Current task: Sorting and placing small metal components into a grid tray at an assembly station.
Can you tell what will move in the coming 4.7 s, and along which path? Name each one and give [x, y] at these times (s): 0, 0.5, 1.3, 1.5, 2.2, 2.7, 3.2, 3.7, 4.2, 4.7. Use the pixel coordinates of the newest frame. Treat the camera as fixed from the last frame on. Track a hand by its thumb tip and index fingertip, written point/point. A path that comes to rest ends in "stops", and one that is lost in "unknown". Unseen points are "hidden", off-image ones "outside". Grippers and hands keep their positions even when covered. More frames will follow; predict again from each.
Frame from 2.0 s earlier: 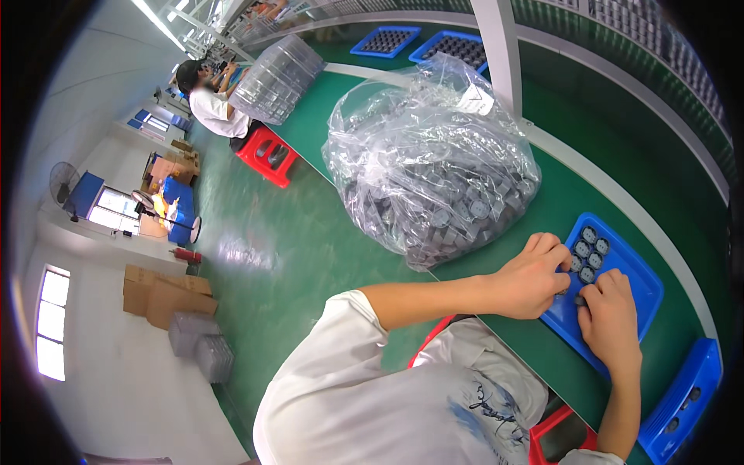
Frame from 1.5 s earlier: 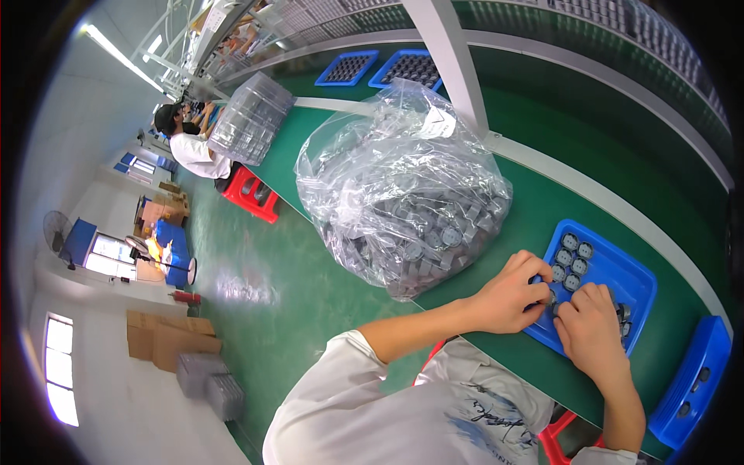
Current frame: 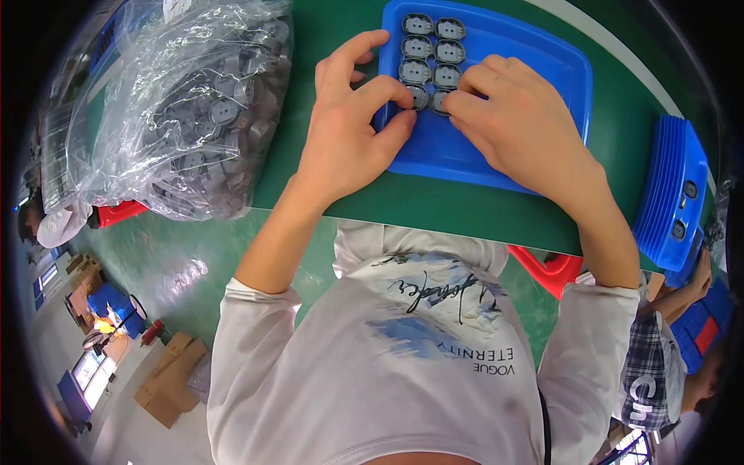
round grey metal component: hidden [483, 133] [405, 128] [404, 129] [409, 133] [414, 128] [411, 125] [401, 128] [405, 126] [410, 124]
round grey metal component: hidden [497, 156] [492, 148] [492, 142] [491, 139] [441, 129] [434, 127] stops
left hand: [402, 117]/[402, 105] [470, 142]/[477, 121] [395, 137]/[399, 117] [397, 140]/[400, 120] [398, 144]/[398, 127] [392, 137]/[402, 123] [387, 134]/[399, 123] [397, 130]/[410, 115] [422, 90]/[446, 76] [425, 79]/[456, 67]
right hand: [463, 118]/[462, 108] [517, 138]/[505, 106] [506, 140]/[504, 115] [504, 148]/[501, 121] [505, 141]/[498, 127] [460, 149]/[459, 135] [453, 143]/[455, 133] [501, 119]/[498, 89] [533, 107]/[527, 91] [512, 83]/[523, 79]

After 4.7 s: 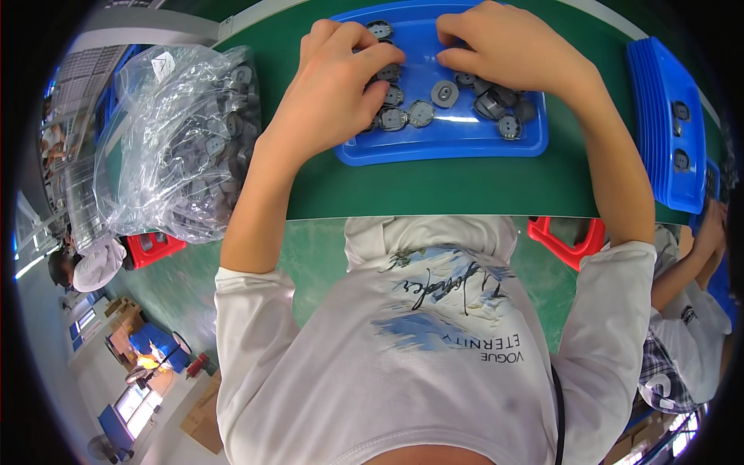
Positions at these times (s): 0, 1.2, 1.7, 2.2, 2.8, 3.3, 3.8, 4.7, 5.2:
round grey metal component: hidden hidden hidden [434, 42] [432, 34] [431, 32] [434, 35] [411, 27] [409, 28]
round grey metal component: hidden hidden hidden hidden hidden [462, 35] [467, 40] [439, 29] [437, 29]
left hand: [377, 81]/[399, 62] [441, 37]/[427, 32] [427, 40]/[433, 36] [419, 50]/[424, 46] [428, 42]/[429, 39] [427, 37]/[425, 33] [432, 36]/[428, 34] [399, 35]/[404, 32] [366, 23]/[363, 12]
right hand: [450, 58]/[466, 52] [439, 49]/[434, 24] [461, 51]/[434, 9] [452, 46]/[449, 37] [465, 53]/[485, 42] [453, 41]/[462, 24] [477, 49]/[470, 26] [455, 35]/[455, 27] [473, 53]/[467, 32]

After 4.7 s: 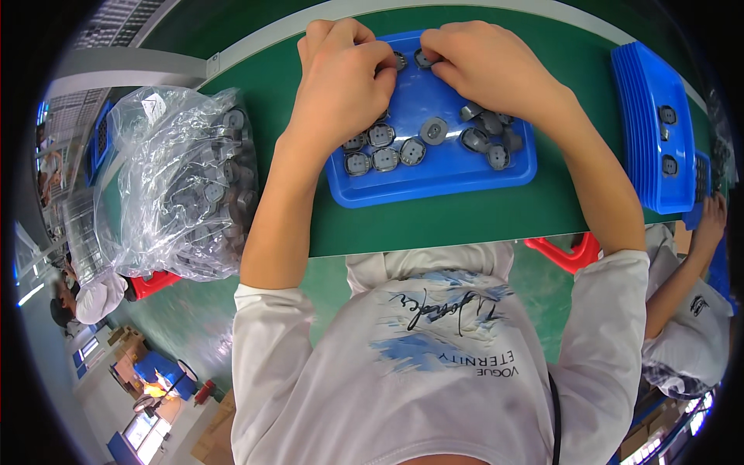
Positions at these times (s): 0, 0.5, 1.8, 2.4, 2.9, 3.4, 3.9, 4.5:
round grey metal component: [434, 130] [434, 130] hidden [422, 106] [409, 91] [406, 86] stops
round grey metal component: hidden hidden hidden [447, 94] [429, 90] [422, 82] [415, 86] [415, 86]
left hand: [386, 69]/[389, 65] [351, 60]/[348, 48] [448, 113]/[445, 98] [408, 113]/[415, 105] [402, 101]/[404, 95] [397, 97]/[396, 89] stops
right hand: [441, 63]/[440, 55] [459, 83]/[452, 61] [499, 97]/[506, 81] [474, 98]/[468, 86] [453, 91]/[445, 80] [446, 89]/[444, 73] [443, 69]/[433, 52] [434, 67]/[439, 60]

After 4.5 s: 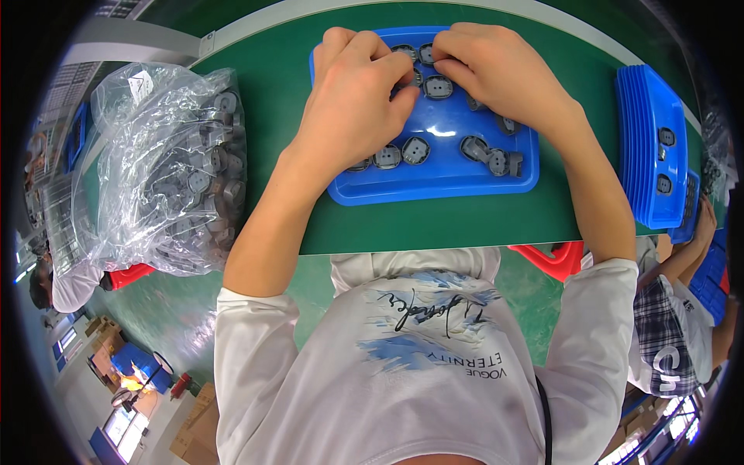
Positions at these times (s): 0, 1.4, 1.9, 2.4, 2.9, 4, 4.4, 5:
round grey metal component: [415, 151] [416, 150] [418, 142] [423, 123] hidden [413, 104] hidden hidden
left hand: [404, 90]/[402, 80] [366, 111]/[386, 67] [387, 123]/[409, 74] [392, 144]/[413, 53] [400, 170]/[399, 153] [384, 168]/[383, 150] [448, 162]/[446, 146] [472, 134]/[472, 116]
right hand: [443, 65]/[449, 58] [424, 154]/[427, 128] [434, 126]/[435, 108] [438, 137]/[439, 121] [435, 128]/[430, 117] [429, 110]/[427, 94] [490, 102]/[474, 75] [480, 90]/[454, 65]

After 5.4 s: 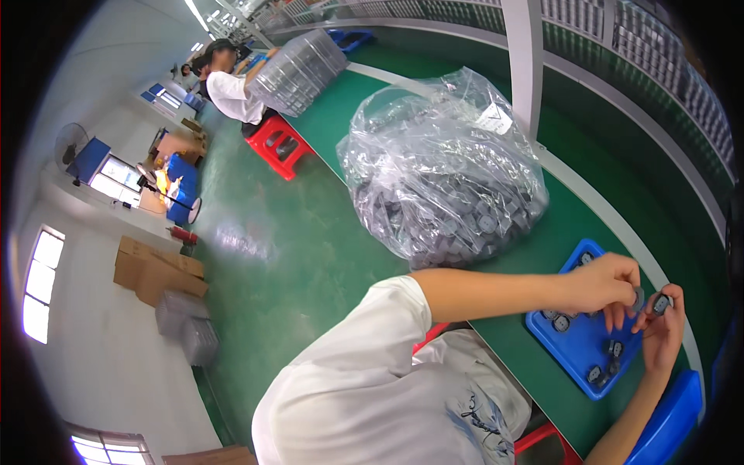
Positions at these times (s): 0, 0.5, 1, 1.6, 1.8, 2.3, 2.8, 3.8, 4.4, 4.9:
round grey metal component: [636, 299] [604, 229] [609, 247] [611, 251] [611, 253] [577, 338] [573, 334] [578, 315] hidden hidden
round grey metal component: [661, 303] [611, 332] [594, 326] [602, 317] stops
round grey metal component: hidden hidden [609, 333] [609, 333] [609, 333] [606, 337] [603, 342] [593, 328] stops
round grey metal component: hidden hidden hidden hidden hidden hidden hidden hidden [622, 346] [606, 344]
left hand: [629, 297]/[630, 297] [599, 234]/[600, 220] [603, 250]/[606, 240] [603, 255]/[607, 245] [603, 257]/[607, 247] [570, 331]/[575, 332] [561, 336]/[570, 330] [568, 319]/[576, 317] [575, 329]/[583, 324] [612, 339]/[619, 337]
right hand: [667, 308]/[662, 281] [614, 331]/[617, 314] [596, 333]/[608, 318] [597, 332]/[610, 318] [597, 330]/[610, 322] [598, 337]/[606, 330] [593, 344]/[607, 335] [588, 338]/[592, 334] [628, 350]/[638, 337] [621, 357]/[636, 339]

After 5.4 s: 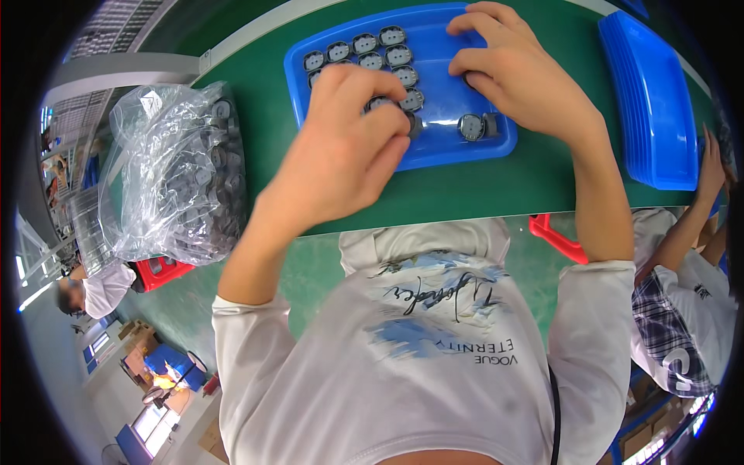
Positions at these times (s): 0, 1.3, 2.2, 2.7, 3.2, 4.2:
round grey metal component: [410, 124] [388, 129] stops
round grey metal component: [473, 80] [421, 125] [417, 124] stops
round grey metal component: [471, 126] hidden hidden [448, 69] [438, 55] [420, 32]
round grey metal component: [491, 124] hidden [487, 119] [459, 36] [457, 30] [445, 31]
left hand: [398, 139]/[402, 126] [355, 148]/[357, 117] [468, 132]/[467, 116] [446, 68]/[443, 55] [437, 48]/[433, 40] [412, 40]/[412, 31]
right hand: [477, 82]/[466, 67] [437, 138]/[436, 131] [506, 119]/[488, 88] [471, 41]/[467, 22] [470, 41]/[468, 31] [458, 37]/[450, 31]

